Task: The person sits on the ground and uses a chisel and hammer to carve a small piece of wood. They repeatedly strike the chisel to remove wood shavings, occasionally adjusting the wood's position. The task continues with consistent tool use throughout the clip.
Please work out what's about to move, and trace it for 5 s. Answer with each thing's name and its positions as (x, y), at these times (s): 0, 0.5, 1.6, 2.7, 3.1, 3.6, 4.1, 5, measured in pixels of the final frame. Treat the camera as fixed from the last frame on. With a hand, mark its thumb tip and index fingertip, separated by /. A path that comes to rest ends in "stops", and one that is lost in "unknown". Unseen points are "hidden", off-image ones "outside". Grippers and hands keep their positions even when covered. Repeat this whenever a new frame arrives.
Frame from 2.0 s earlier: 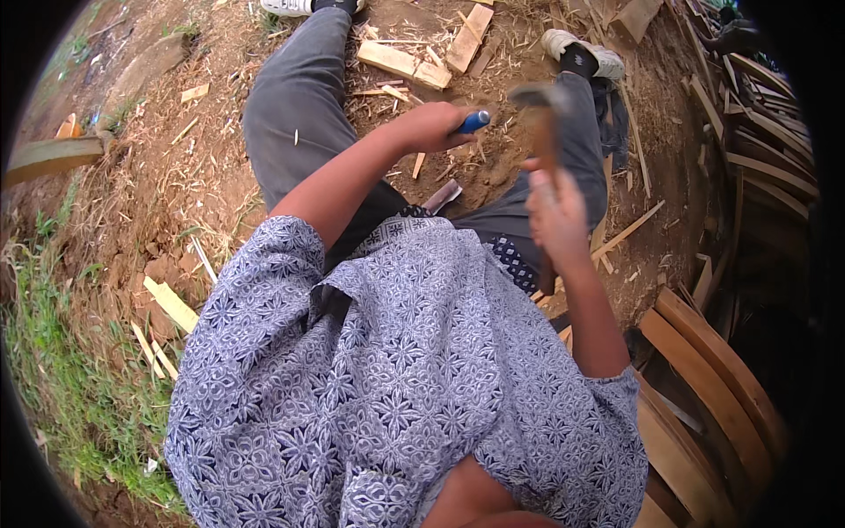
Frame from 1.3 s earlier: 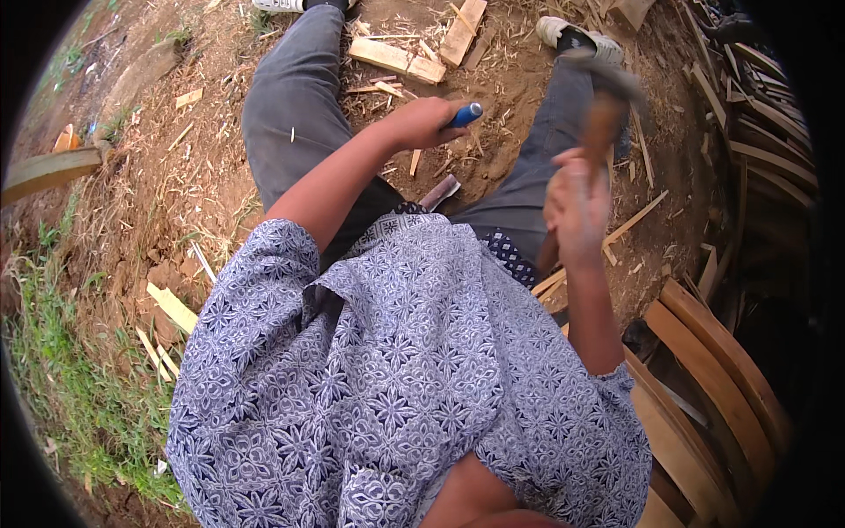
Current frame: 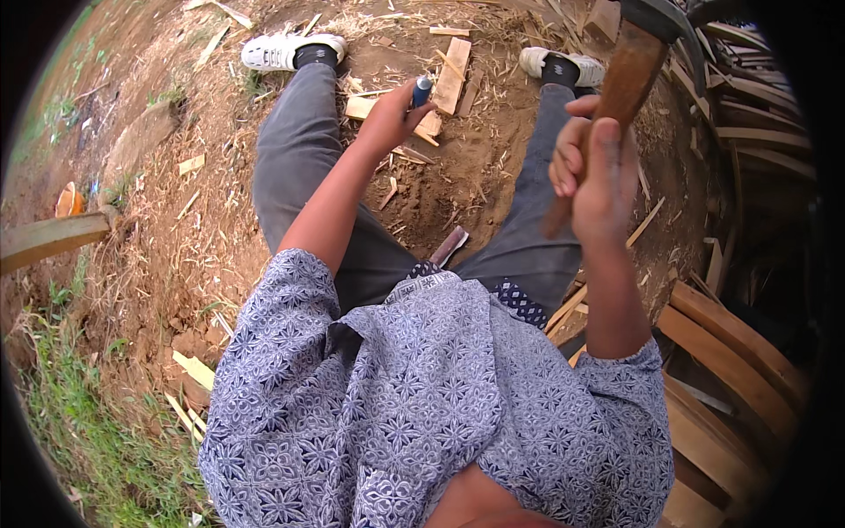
claw hammer with wooden handle: (618, 100) (481, 122) (477, 133) (498, 95) (478, 91) (462, 79) (471, 85) (508, 83)
blue-handled chisel: (419, 98) (426, 102) (427, 106) (443, 113) (429, 119) (412, 105) (420, 108) (453, 109)
left hand: (432, 107)/(421, 97) (440, 110)/(430, 98) (442, 115)/(433, 101) (427, 492)/outside (398, 514)/outside (333, 105)/(315, 69) (382, 144)/(393, 110) (387, 140)/(387, 124)
right hand: (597, 116)/(558, 107) (471, 132)/(471, 123) (478, 148)/(483, 155) (458, 105)/(474, 100) (443, 101)/(460, 93) (418, 83)/(440, 79) (440, 93)/(453, 90) (476, 87)/(491, 85)

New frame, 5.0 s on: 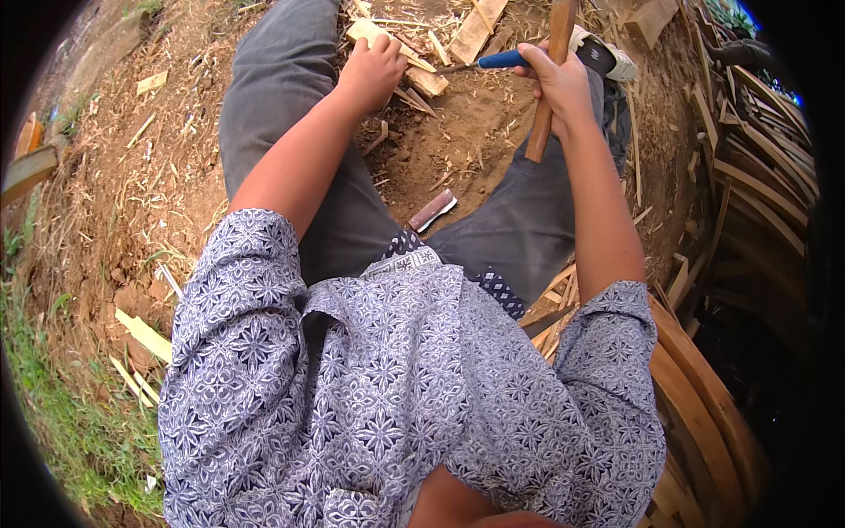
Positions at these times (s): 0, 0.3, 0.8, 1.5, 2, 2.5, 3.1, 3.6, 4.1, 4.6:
claw hammer with wooden handle: (557, 55) (540, 45) (539, 44) (534, 41) (538, 40) (538, 43) (533, 54) (511, 107) (488, 145) (488, 145)
blue-handled chisel: (483, 62) (477, 56) (476, 57) (479, 56) (481, 58) (478, 58) (471, 44) (413, 21) (484, 153) (469, 158)
left hand: (386, 77)/(392, 59) (387, 78)/(393, 63) (387, 82)/(392, 68) (386, 87)/(392, 67) (386, 87)/(400, 63) (390, 81)/(399, 66) (479, 62)/(477, 47) (426, 15)/(421, 10) (478, 136)/(521, 139) (397, 54)/(398, 41)
right hand: (521, 47)/(535, 50) (514, 34)/(528, 38) (515, 35)/(528, 39) (518, 31)/(530, 36) (521, 32)/(532, 38) (512, 33)/(528, 37) (477, 28)/(499, 35) (495, 91)/(486, 106) (518, 124)/(484, 119) (479, 149)/(468, 130)

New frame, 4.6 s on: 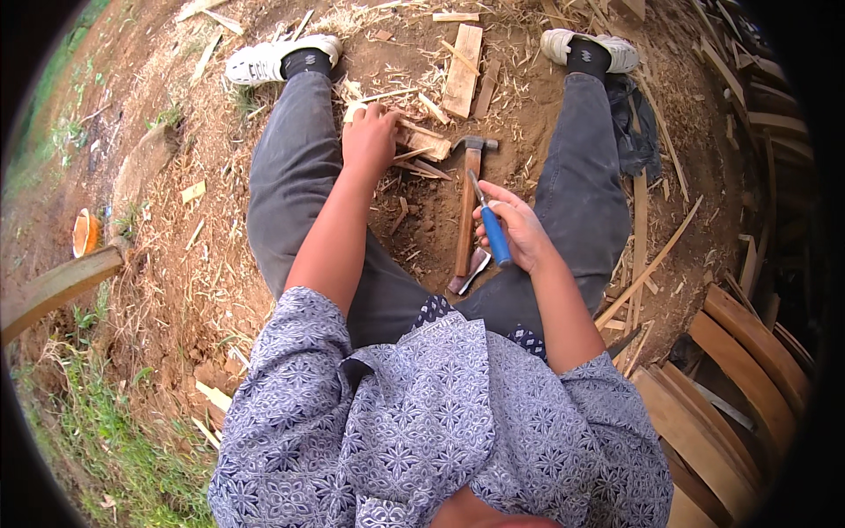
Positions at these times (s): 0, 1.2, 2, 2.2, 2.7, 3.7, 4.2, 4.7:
blue-handled chisel: (487, 214) (456, 188) (443, 203) (438, 198) (480, 183) (464, 160) (455, 157) (456, 143)
left hand: (395, 128)/(393, 114) (390, 153)/(384, 155) (385, 152)/(378, 157) (382, 151)/(376, 156) (385, 149)/(376, 153) (396, 136)/(385, 133) (407, 138)/(396, 134) (390, 135)/(384, 133)
right hand: (492, 205)/(482, 185) (435, 173)/(422, 150) (421, 181)/(412, 161) (416, 179)/(415, 178) (454, 154)/(448, 135) (446, 143)/(431, 129) (435, 146)/(427, 136) (432, 134)/(426, 125)

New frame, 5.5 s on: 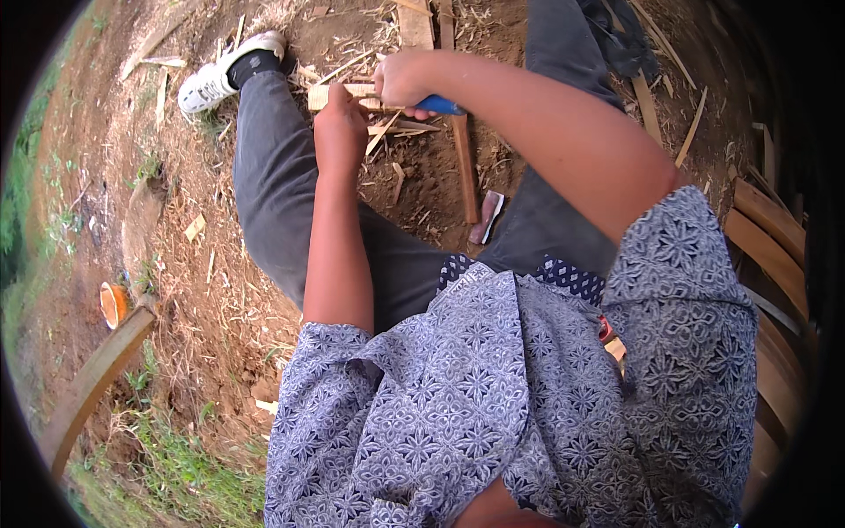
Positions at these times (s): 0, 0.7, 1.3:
blue-handled chisel: (415, 102) (428, 130) (438, 152)
left hand: (358, 102)/(349, 105) (338, 106)/(335, 113) (386, 137)/(373, 138)
right hand: (397, 96)/(386, 94) (394, 118)/(386, 106) (415, 135)/(409, 118)

